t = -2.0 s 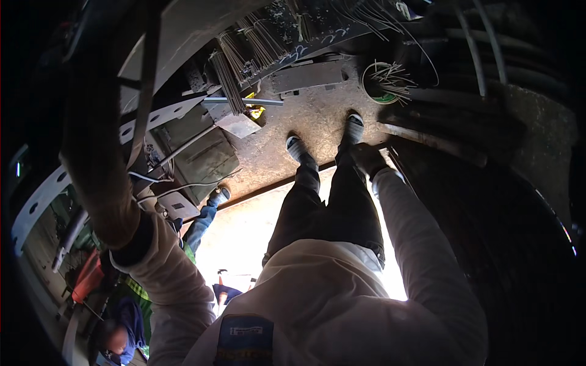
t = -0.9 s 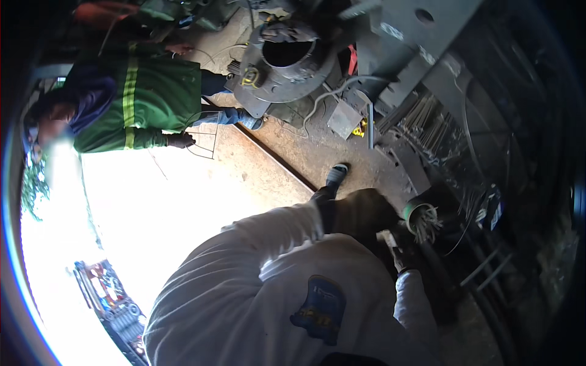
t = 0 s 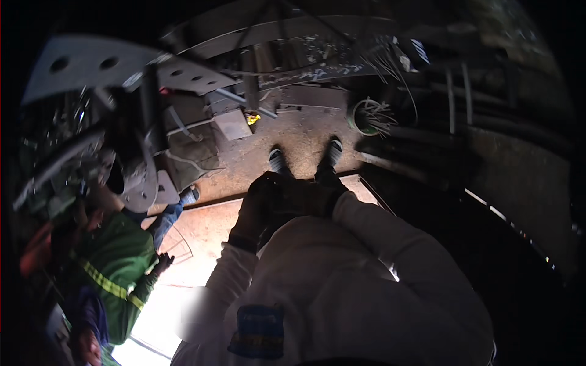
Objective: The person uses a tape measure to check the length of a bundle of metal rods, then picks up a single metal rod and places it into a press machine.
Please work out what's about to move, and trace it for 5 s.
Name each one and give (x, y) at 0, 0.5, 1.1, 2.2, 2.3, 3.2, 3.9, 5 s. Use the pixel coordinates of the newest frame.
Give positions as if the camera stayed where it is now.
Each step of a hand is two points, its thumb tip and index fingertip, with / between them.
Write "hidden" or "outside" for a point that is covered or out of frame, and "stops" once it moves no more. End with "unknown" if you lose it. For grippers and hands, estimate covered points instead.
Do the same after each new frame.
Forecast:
yellow tape measure: (286, 190) (304, 181) (331, 190) (339, 186) (346, 170) (335, 58) (335, 60) (313, 142)
tied bundle of metal rods: (334, 52) (334, 52) (334, 52) (329, 30) (333, 36) (341, 49) stops
left hand: (267, 188)/(271, 177) (304, 184)/(306, 183) (286, 124)/(282, 127) (323, 53)/(320, 50) (324, 61)/(323, 56) (285, 199)/(281, 186) (286, 198)/(282, 185) (310, 145)/(311, 147)
right hand: (278, 205)/(269, 181) (300, 193)/(299, 171) (327, 193)/(328, 190) (335, 185)/(336, 184) (342, 170)/(339, 170) (338, 49)/(333, 51) (335, 51)/(331, 53) (314, 147)/(316, 140)

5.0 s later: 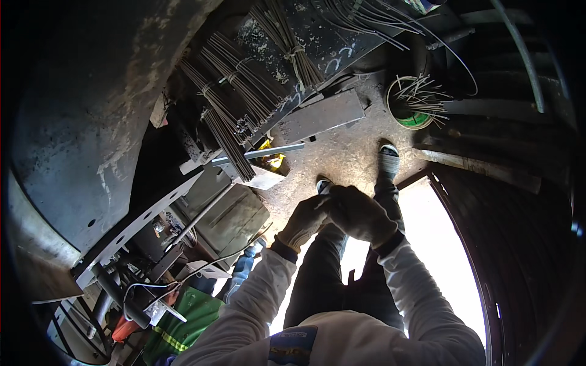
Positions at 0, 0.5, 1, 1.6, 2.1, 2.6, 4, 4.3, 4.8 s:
yellow tape measure: (330, 203) (354, 226) (336, 133) (323, 86) (318, 102) (319, 118) (319, 119) (319, 119) (322, 115)
left hand: (331, 204)/(337, 200) (301, 192)/(302, 187) (338, 257)/(329, 239) (337, 260)/(330, 245) stops
right hand: (332, 212)/(334, 197) (350, 233)/(349, 218) (340, 116)/(329, 120) (319, 67)/(315, 77) (312, 85)/(314, 98) (317, 105)/(314, 117) (315, 107)/(312, 120) (316, 106)/(313, 120) (320, 107)/(317, 112)

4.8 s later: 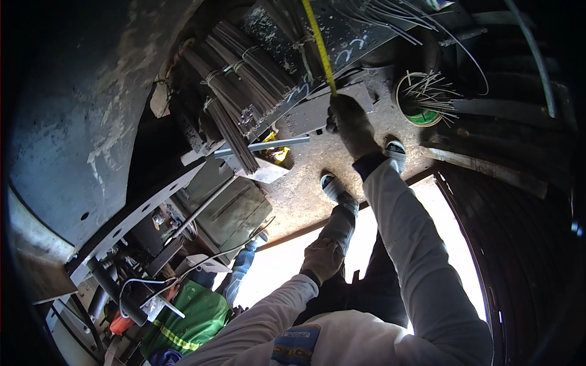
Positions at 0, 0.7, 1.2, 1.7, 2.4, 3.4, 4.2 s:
yellow tape measure: (335, 108) (330, 128) (312, 95) (320, 111) (322, 111) (316, 114) (327, 112)
left hand: (341, 253)/(334, 241) (342, 255)/(336, 243) (341, 255)/(336, 244) (340, 253)/(336, 245) (341, 253)/(336, 243) (340, 252)/(335, 243) (329, 204)/(325, 200)
right hand: (333, 100)/(330, 104) (321, 129)/(328, 134) (303, 94)/(314, 98) (314, 110)/(318, 113) (319, 117)/(318, 113) (317, 120)/(316, 116) (323, 112)/(324, 117)

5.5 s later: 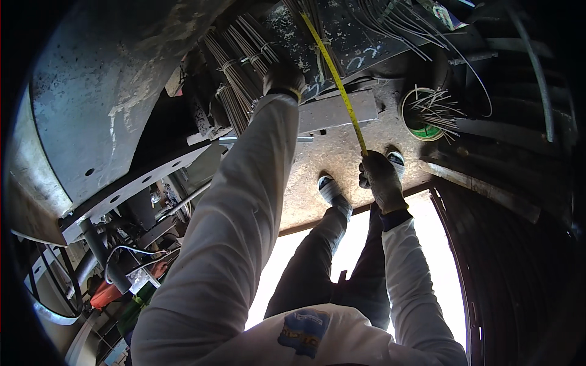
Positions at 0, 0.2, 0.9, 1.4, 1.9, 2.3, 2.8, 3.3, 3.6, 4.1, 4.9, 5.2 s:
yellow tape measure: (365, 163) (369, 163) (374, 166) (376, 173) (378, 175) (377, 176) (378, 178) (373, 178) (377, 176) (383, 177) (378, 187) (369, 231)
single thin metal rod: hidden hidden hidden hidden hidden hidden hidden (273, 87) (303, 99) (311, 86) (307, 132) (296, 156)
left hand: (293, 67)/(288, 67) (292, 68)/(285, 71) (290, 73)/(283, 75) (292, 69)/(283, 67) (287, 91)/(281, 89) (309, 104)/(311, 105) (309, 97)/(308, 100) (300, 99)/(300, 106) (323, 112)/(322, 112) (328, 90)/(333, 90) (324, 163)/(326, 157) (318, 187)/(318, 178)
right hand: (364, 157)/(361, 158) (369, 158)/(366, 158) (374, 164)/(370, 160) (376, 168)/(371, 169) (377, 173)/(374, 171) (375, 175)/(372, 172) (375, 173)/(370, 175) (378, 175)/(372, 177) (377, 173)/(373, 176) (383, 174)/(378, 173) (381, 182)/(372, 180) (371, 223)/(364, 222)

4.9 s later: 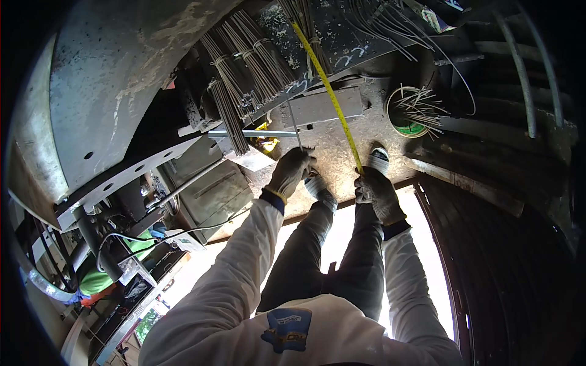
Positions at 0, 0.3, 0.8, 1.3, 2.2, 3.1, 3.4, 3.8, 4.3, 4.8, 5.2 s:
yellow tape measure: (362, 179) (353, 220) (365, 286) (373, 333) (366, 364) outside outside outside outside (400, 303) (392, 292)
single thin metal rod: (295, 126) (283, 149) (333, 133) (409, 203) hidden hidden hidden hidden hidden (265, 187) (269, 106)
left hand: (311, 156)/(312, 150) (304, 178)/(305, 170) (320, 209)/(329, 201) (351, 306)/(361, 295) outside unknown
right hand: (365, 174)/(356, 173) (355, 213)/(348, 212) (375, 286)/(361, 273) (378, 347)/(375, 316) outside/(374, 347) outside outside outside outside (400, 311)/(403, 287) (395, 292)/(394, 280)

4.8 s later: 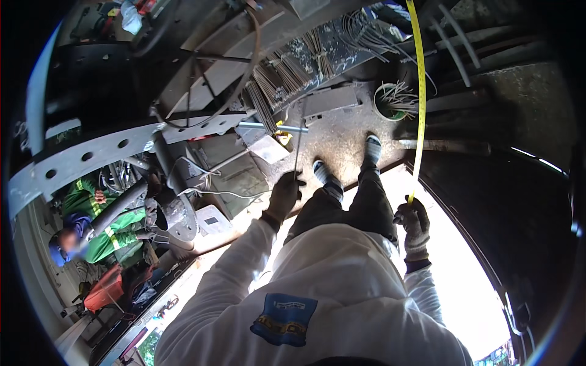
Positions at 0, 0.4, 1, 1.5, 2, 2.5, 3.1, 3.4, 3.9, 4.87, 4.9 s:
yellow tape measure: (408, 208) (402, 221) (398, 216) (395, 214) (396, 212) (396, 212) (395, 211) (395, 208) stops
single thin metal rod: (299, 142) (296, 96) (304, 98) (309, 98) (307, 98) (303, 87) (309, 95) (293, 82) hidden hidden hidden
left hand: (296, 179)/(301, 171) (304, 107)/(309, 110) (311, 104)/(319, 108) (318, 105)/(317, 103) (314, 104)/(318, 106) (310, 89)/(310, 86) (319, 99)/(321, 101) (304, 85)/(307, 83) (315, 92)/(317, 93) (268, 103)/(265, 102) (270, 104)/(266, 103)
right hand: (410, 210)/(408, 198) (404, 218)/(402, 213) (400, 215)/(397, 211) (396, 214)/(394, 210) (398, 211)/(393, 209) (398, 211)/(395, 208) (397, 211)/(394, 207) (397, 208)/(394, 205) stops

